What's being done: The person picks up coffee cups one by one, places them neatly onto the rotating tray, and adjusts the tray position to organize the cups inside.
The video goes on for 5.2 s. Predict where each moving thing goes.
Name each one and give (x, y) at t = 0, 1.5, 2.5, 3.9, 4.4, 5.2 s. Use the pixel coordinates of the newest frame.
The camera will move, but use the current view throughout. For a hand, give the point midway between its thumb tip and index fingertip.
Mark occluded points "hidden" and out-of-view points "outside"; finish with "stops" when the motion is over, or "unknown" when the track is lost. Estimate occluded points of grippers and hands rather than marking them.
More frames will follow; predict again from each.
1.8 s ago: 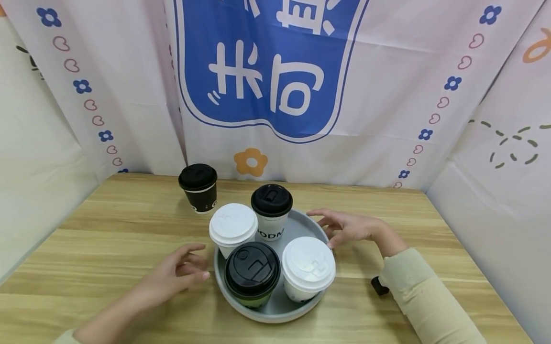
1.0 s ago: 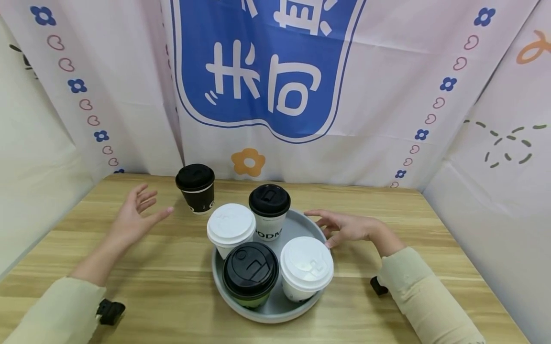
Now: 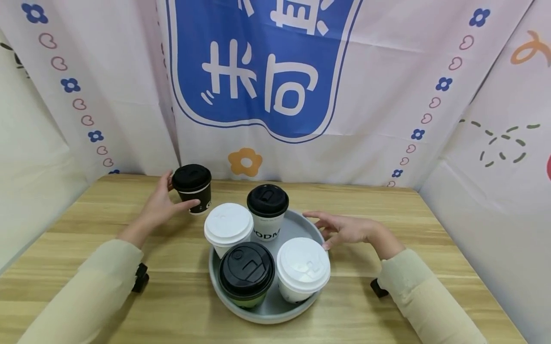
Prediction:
black coffee cup with black lid: (194, 189) (188, 194) (188, 203) (187, 205) stops
left hand: (177, 183) (178, 186) (180, 193) (179, 195) (179, 197) (173, 198)
right hand: (304, 230) (304, 230) (306, 232) (308, 245) (309, 251) (311, 260)

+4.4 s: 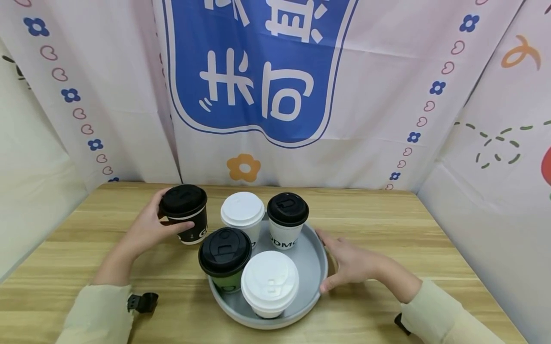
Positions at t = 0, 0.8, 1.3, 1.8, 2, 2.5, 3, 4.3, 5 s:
black coffee cup with black lid: (186, 213) (182, 213) (179, 211) (179, 211) (179, 211) (177, 210) (177, 210) (168, 211) (164, 215)
left hand: (178, 204) (172, 204) (170, 203) (169, 202) (168, 202) (167, 202) (168, 202) (158, 204) (157, 207)
right hand: (308, 255) (310, 265) (321, 241) (306, 226) (301, 225) (296, 229) (302, 232) (312, 250) (310, 257)

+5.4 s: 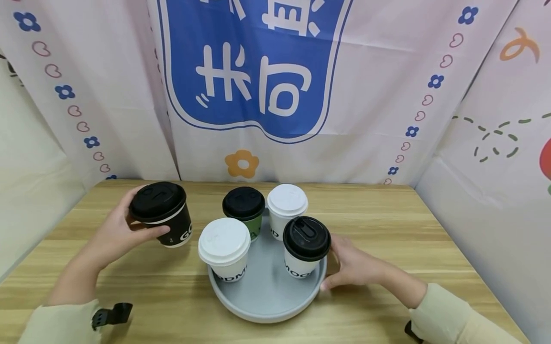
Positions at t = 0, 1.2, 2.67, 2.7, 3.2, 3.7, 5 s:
black coffee cup with black lid: (163, 213) (157, 217) (205, 262) (208, 262) (244, 267) (266, 272) (272, 276)
left hand: (155, 206) (146, 212) (196, 253) (199, 254) (235, 260) (259, 267) (266, 271)

